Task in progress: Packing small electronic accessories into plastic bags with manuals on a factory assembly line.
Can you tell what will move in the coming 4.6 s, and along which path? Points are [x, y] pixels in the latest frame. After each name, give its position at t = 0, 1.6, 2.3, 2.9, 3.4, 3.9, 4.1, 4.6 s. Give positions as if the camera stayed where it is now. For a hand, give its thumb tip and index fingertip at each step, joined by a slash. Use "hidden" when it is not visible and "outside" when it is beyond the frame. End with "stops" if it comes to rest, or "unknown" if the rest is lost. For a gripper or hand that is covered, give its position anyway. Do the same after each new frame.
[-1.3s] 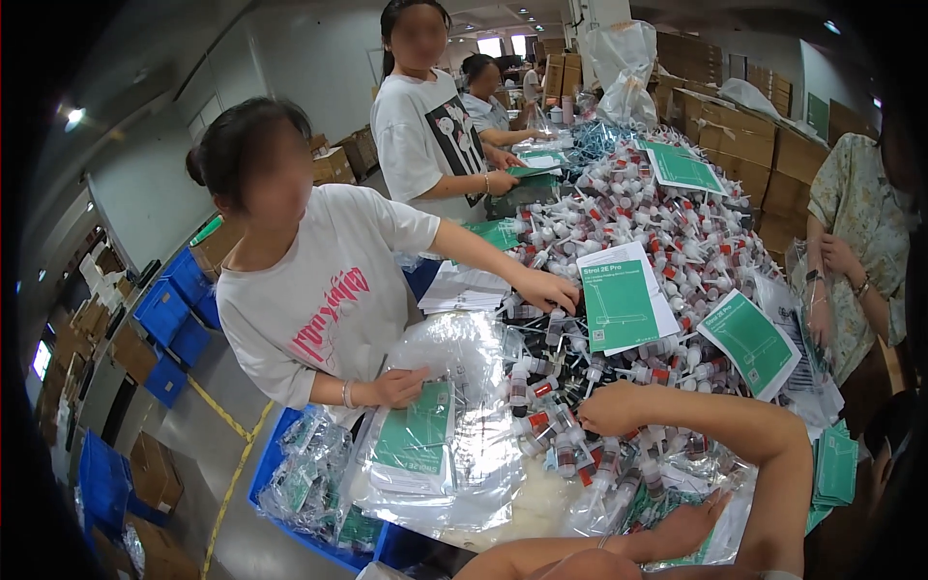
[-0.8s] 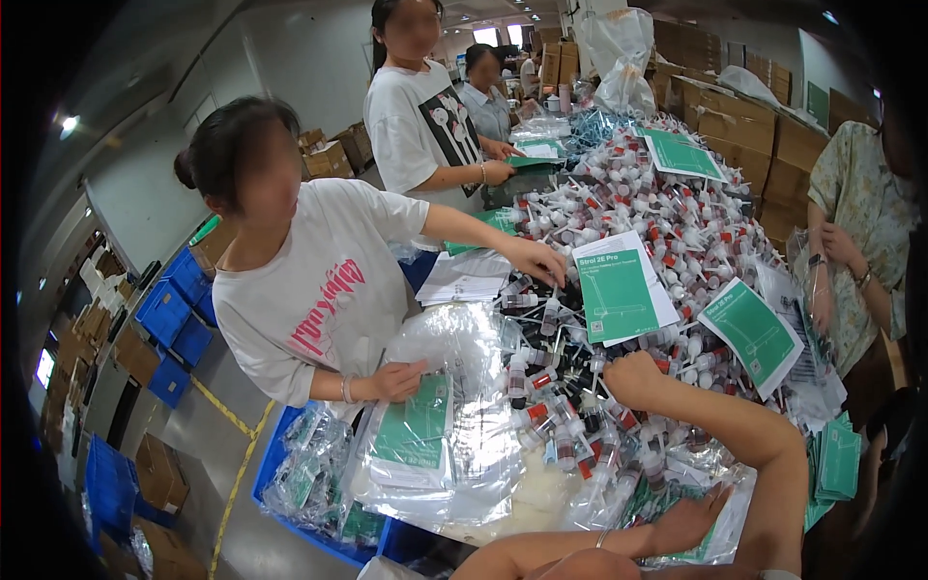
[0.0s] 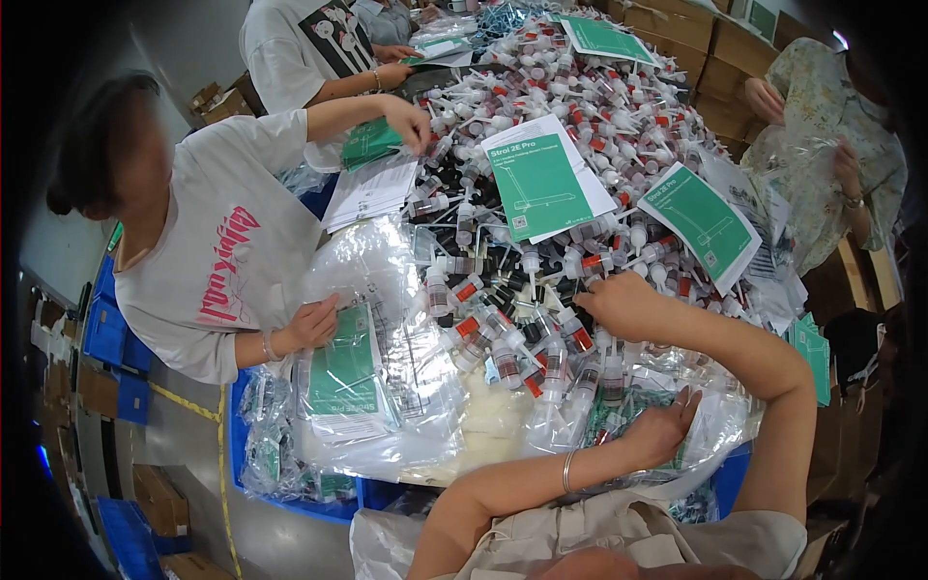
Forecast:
right hand: [603, 313]/[589, 303] [556, 291]/[558, 288] [553, 291]/[556, 287] [553, 294]/[556, 290] [551, 293]/[554, 290] [553, 293]/[555, 289] [552, 292]/[554, 288] [571, 294]/[572, 289]

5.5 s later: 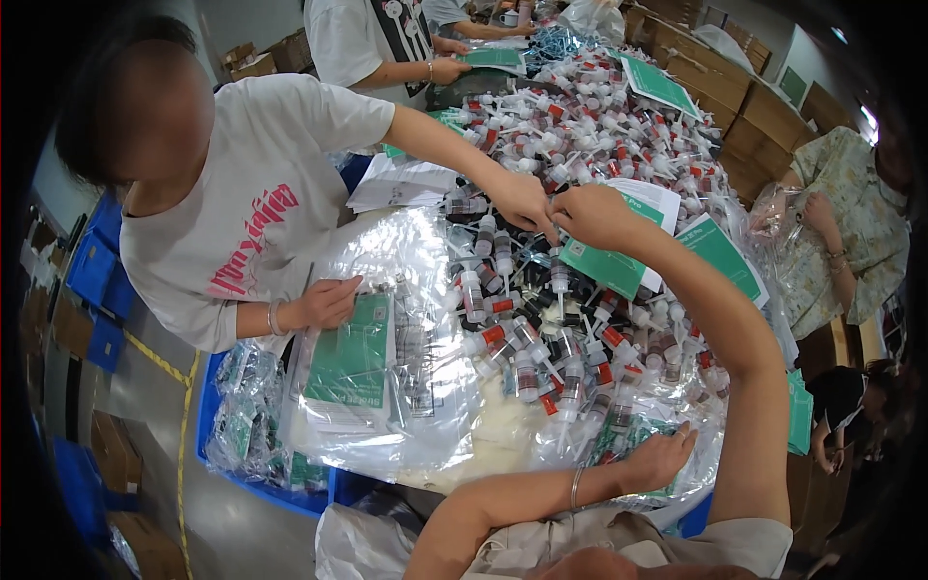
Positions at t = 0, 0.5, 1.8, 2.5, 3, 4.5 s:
green manual with white sheet: [616, 249] [611, 257] [684, 231] [701, 251] stops
right hand: [558, 219]/[564, 219] [578, 218]/[582, 219] [710, 267]/[697, 248] [570, 241]/[571, 242] [565, 250]/[562, 243] [608, 262]/[609, 261]

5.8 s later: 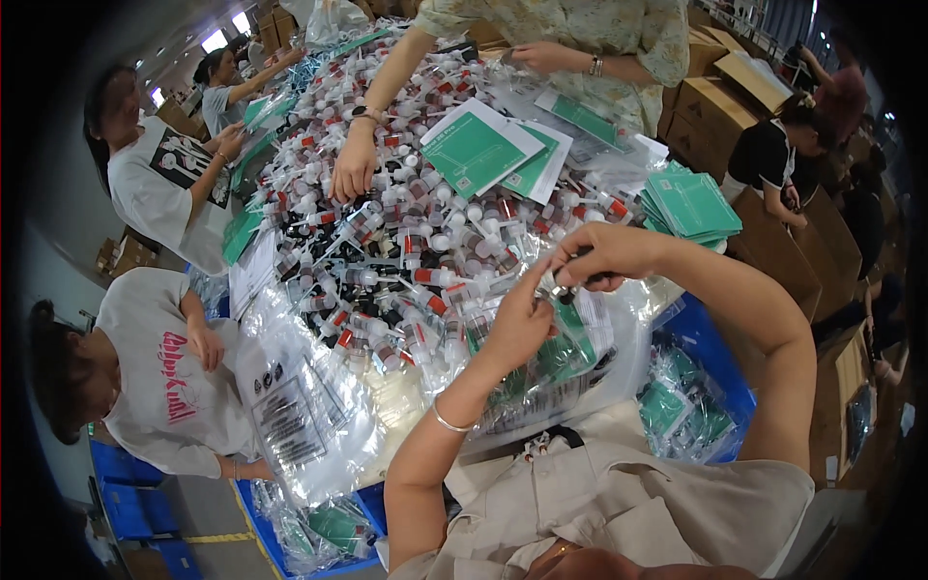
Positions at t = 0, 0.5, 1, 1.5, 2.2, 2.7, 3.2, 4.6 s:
clear plastic bag with green manual and parts: [539, 345] [529, 340] [594, 292] [748, 358] [683, 404] stops
clear plastic bag with printed warning: hidden hidden hidden hidden [585, 343] [553, 356] [545, 354] [567, 350]
left hand: [546, 308]/[547, 263] [529, 286]/[536, 216] [654, 270]/[671, 162] [768, 335]/[807, 285] [568, 354]/[567, 342] [613, 361]/[600, 344] [622, 365]/[603, 341] [612, 374]/[592, 346]
right hand: [562, 282]/[562, 281] [574, 309]/[551, 294] [718, 303]/[728, 305] [804, 345]/[800, 338] [747, 440]/[748, 433] [653, 371]/[651, 359] [631, 351]/[623, 344] [590, 358]/[596, 361]

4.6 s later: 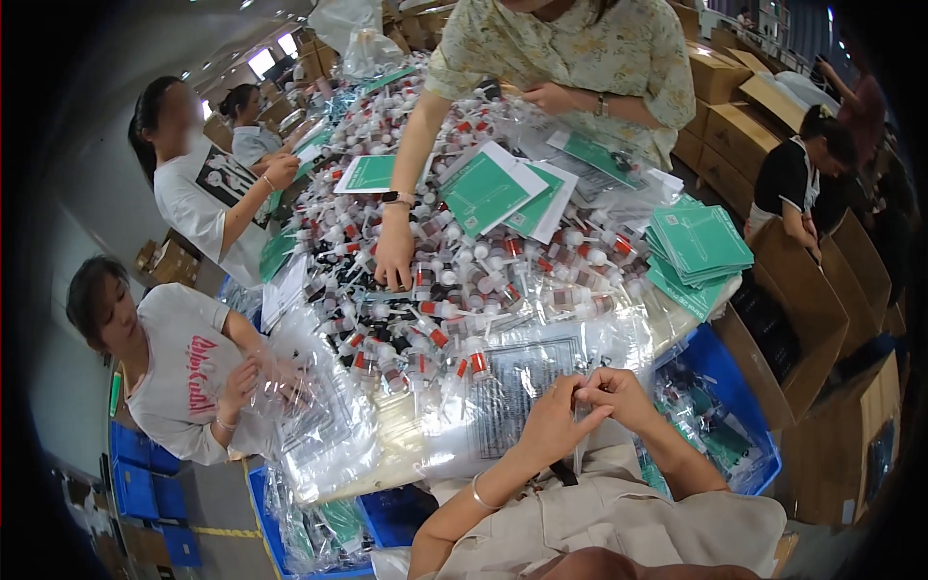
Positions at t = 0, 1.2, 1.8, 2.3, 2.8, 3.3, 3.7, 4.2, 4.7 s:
green manual with white sheet: [486, 188] [486, 188] [481, 190] [493, 293] [561, 349] [674, 422] [667, 387] [613, 408] [559, 387]
clear plastic bag with printed warning: [558, 384] [560, 395] [551, 388] [538, 403] [548, 422] [538, 394] [539, 399] [555, 408] [553, 387]
left hand: [601, 410]/[583, 382] [520, 391]/[532, 358] [529, 395]/[556, 362] [514, 371]/[535, 349] [537, 365]/[535, 349] [564, 403]/[566, 350] [592, 430]/[611, 373] [607, 429]/[621, 372] [608, 423]/[615, 362]
right hand: [582, 393]/[588, 397] [602, 401]/[613, 407] [517, 205]/[494, 189] [567, 280]/[538, 274] [646, 343]/[631, 326] [719, 378]/[710, 382] [707, 372]/[694, 379] [657, 379]/[650, 389] [616, 368]/[611, 379]

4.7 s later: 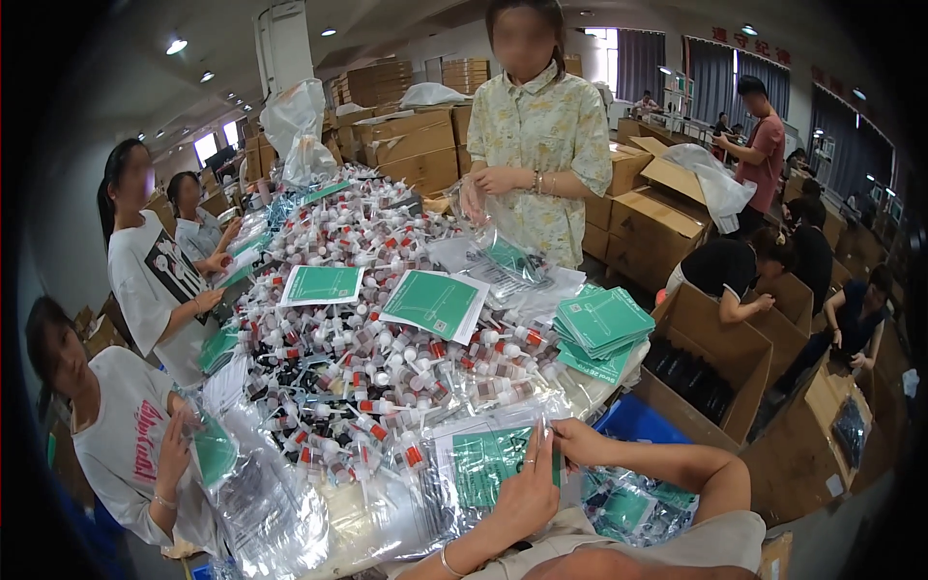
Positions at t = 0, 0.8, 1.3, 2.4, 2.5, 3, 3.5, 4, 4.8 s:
green manual with white sheet: [496, 464] [481, 478] [462, 490] [449, 479] [449, 480] [433, 484] [470, 487] [469, 479] [475, 484]
clear plastic bag with printed warning: [490, 464] [482, 474] [476, 487] [467, 479] [468, 480] [455, 483] [489, 483] [490, 473] [497, 472]
small nozzle bottle with red label: [413, 454] [413, 454] [413, 454] [585, 462] [582, 462] [431, 476] hidden hidden hidden
small flat metal wrench: hidden hidden hidden hidden hidden hidden hidden [384, 418] [322, 329]
left hand: [548, 486]/[542, 432] [553, 480]/[546, 425] [532, 460]/[520, 419] [529, 462]/[516, 409] [535, 468]/[524, 413] [502, 458]/[470, 408] [515, 458]/[502, 421] [511, 458]/[500, 424] [518, 453]/[501, 409]
right hand: [545, 440]/[544, 451] [540, 461]/[532, 462] [533, 422]/[531, 424] [552, 468]/[544, 471] [549, 470]/[541, 474] [506, 444]/[493, 436] [407, 455]/[398, 448] [395, 420]/[398, 413] [327, 344]/[330, 345]

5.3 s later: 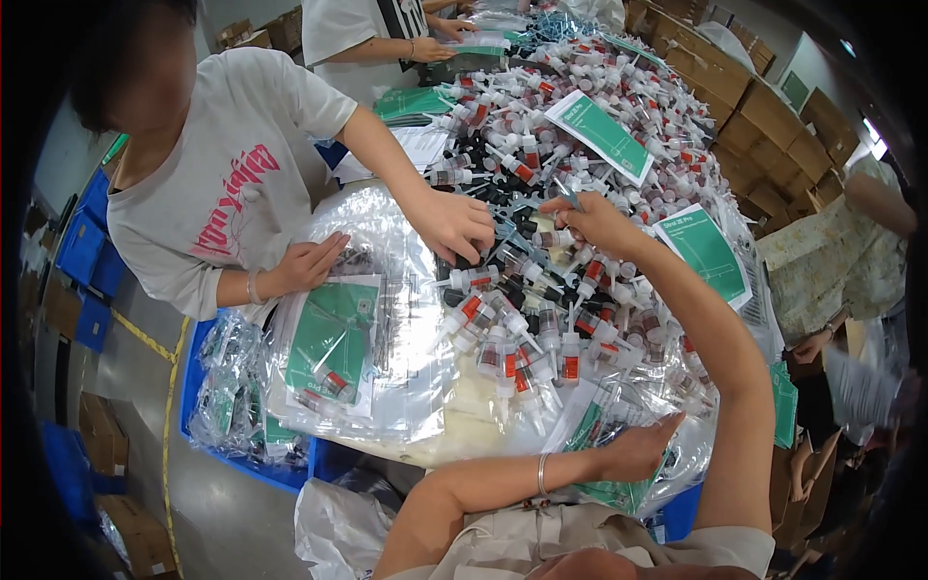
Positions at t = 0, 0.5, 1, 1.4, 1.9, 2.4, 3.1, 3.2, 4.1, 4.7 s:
small flat metal wrench: [568, 196] hidden hidden hidden [599, 216] hidden hidden hidden hidden hidden
right hand: [558, 215]/[544, 216] [531, 223]/[533, 215] [571, 281]/[574, 274] [565, 289]/[568, 288] [577, 238]/[590, 248] [537, 227]/[539, 213] [535, 245]/[547, 229] [545, 232]/[554, 217] [572, 229]/[573, 222] [605, 233]/[601, 231]

